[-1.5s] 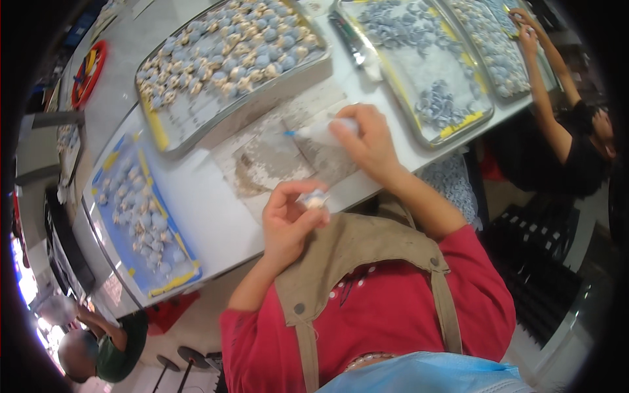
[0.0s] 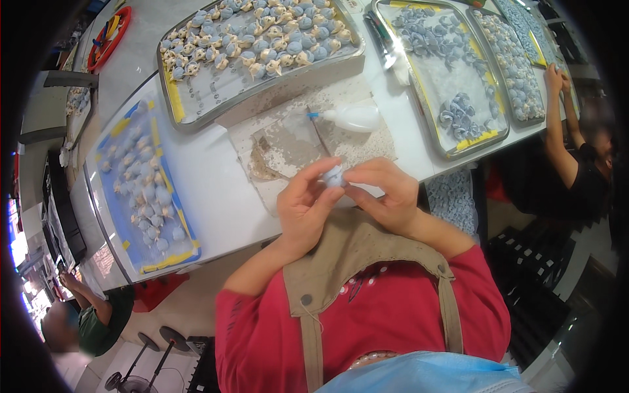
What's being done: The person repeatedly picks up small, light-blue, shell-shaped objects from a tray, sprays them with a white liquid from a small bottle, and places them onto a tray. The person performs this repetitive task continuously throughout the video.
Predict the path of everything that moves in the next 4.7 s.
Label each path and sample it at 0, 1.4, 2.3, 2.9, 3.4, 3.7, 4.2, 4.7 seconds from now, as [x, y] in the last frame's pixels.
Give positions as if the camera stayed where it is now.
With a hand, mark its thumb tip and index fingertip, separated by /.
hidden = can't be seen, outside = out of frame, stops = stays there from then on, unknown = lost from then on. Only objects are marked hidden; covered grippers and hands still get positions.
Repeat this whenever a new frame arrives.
white squeeze bottle with blue nozzle: [352, 118] [352, 118] [352, 118] [353, 118] [385, 147] [396, 183] [382, 185] [389, 182]
small blue and cream figurine head: [332, 178] [349, 199] [186, 206] hidden hidden hidden hidden hidden
light-blue shell-shaped piece: [336, 180] [351, 201] [187, 206] hidden hidden hidden hidden hidden
left hand: [338, 191]/[333, 161] [349, 211]/[353, 186] [198, 205]/[187, 195] [224, 62]/[222, 46] [320, 185]/[311, 159] [330, 190]/[321, 164] stops
right hand: [352, 189]/[351, 174] [354, 214]/[336, 177] [361, 142]/[360, 126] [371, 123]/[376, 102] [383, 154]/[393, 135] [384, 191]/[405, 166] [369, 193]/[391, 172] [375, 187]/[397, 169]

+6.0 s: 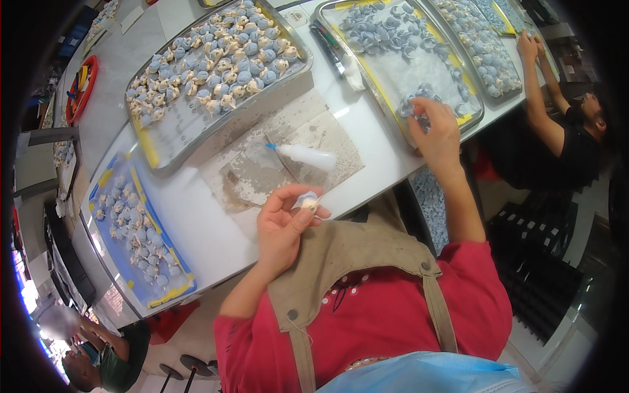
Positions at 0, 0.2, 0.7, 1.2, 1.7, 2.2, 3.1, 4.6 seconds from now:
white squeeze bottle with blue nozzle: [310, 157] [310, 157] [310, 157] [310, 157] [310, 157] [310, 157] [310, 157] [360, 162]
small blue and cream figurine head: [308, 202] [310, 203] [318, 201] [311, 202] [310, 205] [319, 213] [298, 223] hidden
light-blue shell-shaped piece: hidden [417, 114] [382, 151] [314, 204] [312, 205] [321, 214] [301, 222] hidden
left hand: [309, 212]/[304, 186] [310, 212]/[306, 187] [321, 214]/[317, 187] [315, 211]/[310, 182] [315, 213]/[310, 191] [322, 226]/[319, 197] [282, 234]/[277, 215] [300, 208]/[290, 180]
right hand: [415, 119]/[417, 103] [416, 120]/[417, 104] [385, 157]/[387, 143] [330, 209]/[327, 201] [330, 210]/[325, 204] [326, 226]/[304, 190] [305, 223]/[286, 195] [364, 169]/[364, 151]

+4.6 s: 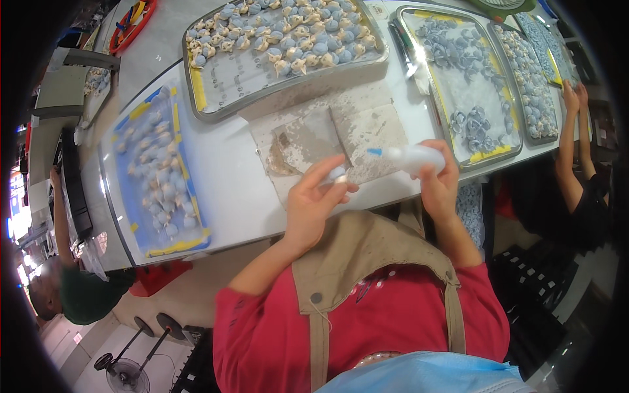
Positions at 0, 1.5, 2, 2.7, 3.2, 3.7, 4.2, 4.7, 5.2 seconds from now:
white squeeze bottle with blue nozzle: [415, 158] [404, 189] [394, 141] [375, 122] stops
small blue and cream figurine head: [338, 176] [341, 185] [335, 181] [355, 186] [359, 183] stops
light-blue shell-shaped piece: hidden hidden hidden hidden [473, 104] [396, 172] [357, 182] stops
left hand: [345, 188]/[339, 159] [347, 194]/[342, 171] [336, 191]/[333, 169] [357, 196]/[355, 172] [363, 193]/[360, 170] [356, 185]/[356, 161] [353, 186]/[355, 162] [360, 192]/[356, 163] [360, 192]/[358, 165]
right hand: [417, 165]/[418, 149] [390, 194]/[409, 177] [401, 134]/[403, 130] [456, 114]/[463, 107] [464, 105]/[471, 93] [393, 181]/[400, 161] [366, 196]/[367, 174] [373, 190]/[373, 180] [374, 189]/[374, 179]

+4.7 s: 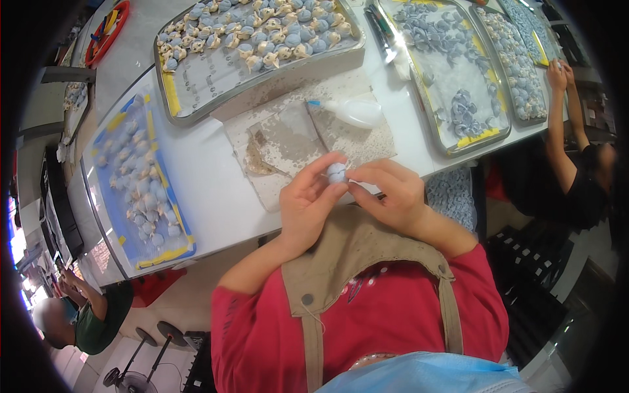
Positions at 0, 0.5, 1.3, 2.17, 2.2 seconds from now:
small blue and cream figurine head: [335, 174] [338, 175] [347, 191] [337, 191] [336, 192]
light-blue shell-shaped piece: [337, 177] [340, 176] [348, 195] [338, 192] [338, 193]
left hand: [343, 186]/[337, 156] [343, 187]/[340, 158] [346, 205]/[351, 173] [339, 205]/[341, 176] [339, 206]/[340, 176]
right hand: [356, 183]/[356, 174] [357, 183]/[357, 172] [353, 203]/[334, 165] stops

